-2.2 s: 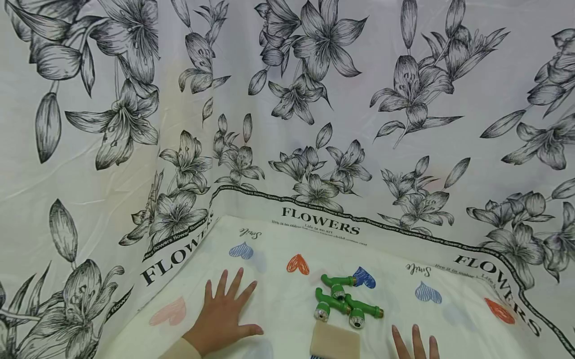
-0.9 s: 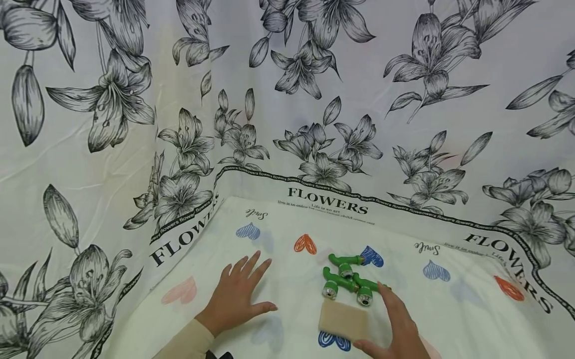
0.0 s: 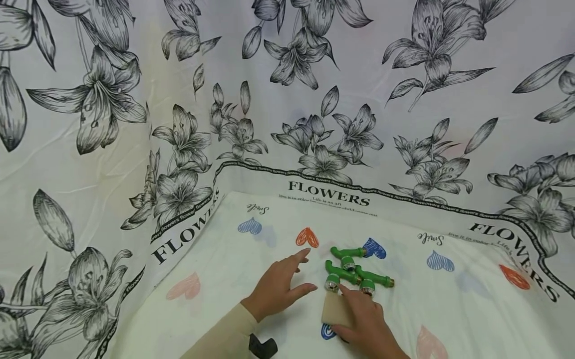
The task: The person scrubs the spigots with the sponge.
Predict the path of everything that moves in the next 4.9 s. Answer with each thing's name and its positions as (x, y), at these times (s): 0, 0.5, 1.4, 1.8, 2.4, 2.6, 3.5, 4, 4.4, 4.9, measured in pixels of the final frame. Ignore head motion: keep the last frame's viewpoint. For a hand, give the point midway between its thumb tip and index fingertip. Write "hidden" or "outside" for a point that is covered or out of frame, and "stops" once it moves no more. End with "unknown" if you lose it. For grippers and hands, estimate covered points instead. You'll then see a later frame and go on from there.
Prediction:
beige sponge: (337, 309) (361, 299) (417, 289) (404, 276) (372, 262) (360, 261) (360, 245) (356, 248) (339, 260) (341, 258)
green spigot: (338, 273) (338, 273) (342, 272) (337, 256) (340, 248) (340, 241) (341, 249) (337, 245) (336, 231) (337, 231)
left hand: (308, 269) (325, 267) (330, 274) (326, 249) (328, 234) (332, 234) (332, 235) (330, 233) (323, 228) (325, 229)
right hand: (328, 308) (356, 296) (412, 285) (398, 273) (366, 259) (353, 259) (355, 241) (347, 248) (331, 259) (336, 256)

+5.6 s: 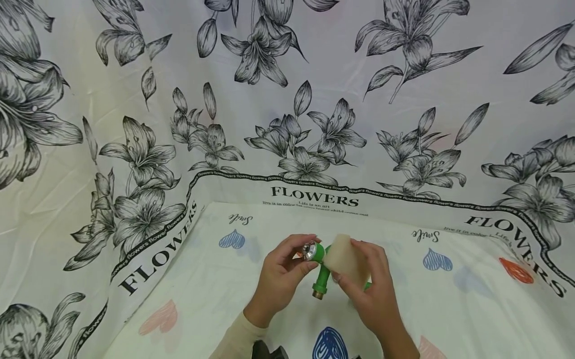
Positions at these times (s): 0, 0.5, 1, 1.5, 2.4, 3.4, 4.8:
beige sponge: (345, 258) (319, 278) (322, 275) (344, 259) (334, 268) (353, 257) (341, 271)
green spigot: (323, 265) (313, 244) (316, 243) (321, 264) (317, 243) (330, 257) (322, 248)
left hand: (310, 253) (298, 243) (300, 245) (309, 254) (300, 244) (311, 258) (308, 252)
right hand: (336, 259) (309, 278) (313, 275) (334, 258) (327, 270) (349, 258) (340, 274)

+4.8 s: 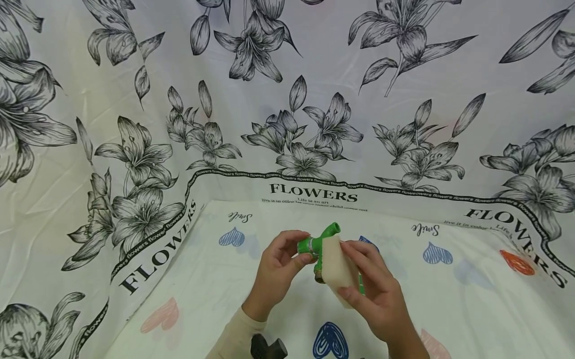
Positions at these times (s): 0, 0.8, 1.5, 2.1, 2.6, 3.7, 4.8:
beige sponge: (337, 266) (356, 247) (347, 254) (330, 269) (336, 260) (347, 250) (328, 260)
green spigot: (318, 244) (330, 256) (324, 252) (314, 239) (318, 250) (324, 255) (326, 228)
left hand: (305, 248) (312, 256) (311, 253) (303, 243) (310, 254) (319, 260) (317, 255)
right hand: (336, 270) (350, 249) (344, 255) (328, 270) (333, 260) (343, 248) (327, 260)

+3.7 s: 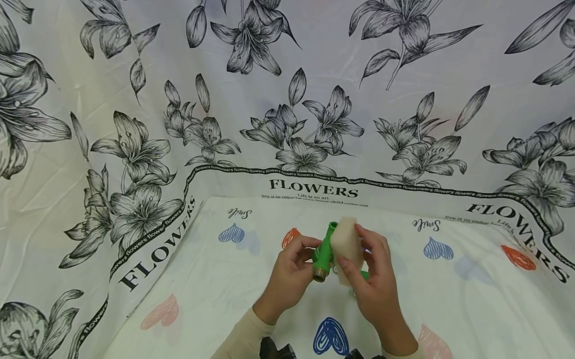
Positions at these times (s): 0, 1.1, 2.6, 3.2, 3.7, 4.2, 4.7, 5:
beige sponge: (348, 246) (328, 257) (329, 255) (328, 257) (337, 254) (322, 260) stops
green spigot: (324, 251) (326, 225) (309, 234) (308, 227) (315, 232) (306, 225) (312, 220) (311, 217)
left hand: (319, 257) (317, 252) (313, 244) (308, 241) (315, 245) (306, 238) (306, 233) (307, 229)
right hand: (343, 244) (327, 257) (326, 255) (324, 253) (330, 245) (319, 257) stops

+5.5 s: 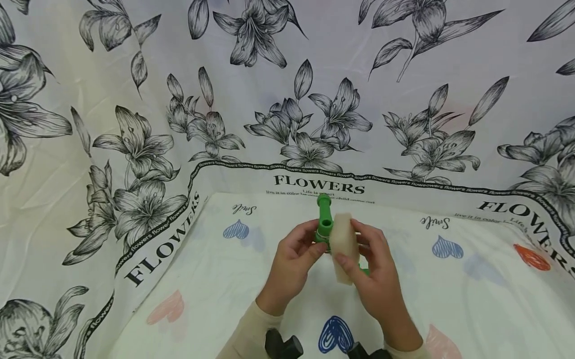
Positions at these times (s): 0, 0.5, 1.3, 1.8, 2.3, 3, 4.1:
beige sponge: (344, 244) (345, 244) (341, 250) (339, 257) (323, 283) (328, 290) (330, 295)
green spigot: (324, 222) (326, 222) (322, 222) (315, 240) (307, 247) (304, 270) (300, 279)
left hand: (321, 233) (327, 237) (321, 237) (317, 255) (305, 259) (305, 280) (302, 290)
right hand: (338, 240) (340, 239) (335, 246) (330, 248) (314, 279) (318, 279) (322, 284)

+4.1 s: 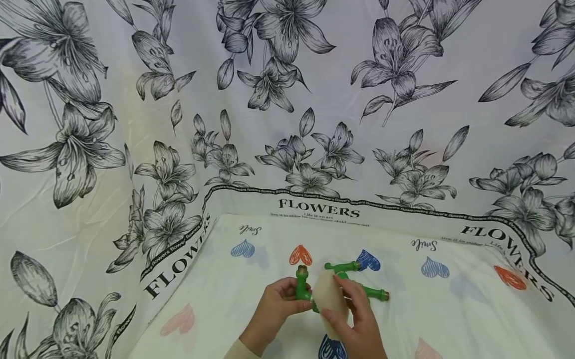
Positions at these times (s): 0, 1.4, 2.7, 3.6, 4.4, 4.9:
beige sponge: (330, 300) (332, 302) (346, 297) (360, 290) (425, 288) (433, 295)
green spigot: (303, 287) (302, 285) (244, 254) (213, 266) stops
left hand: (305, 297) (306, 291) (239, 254) (199, 265) (312, 264) (370, 302)
right hand: (322, 290) (325, 293) (340, 290) (356, 283) (424, 280) (433, 286)

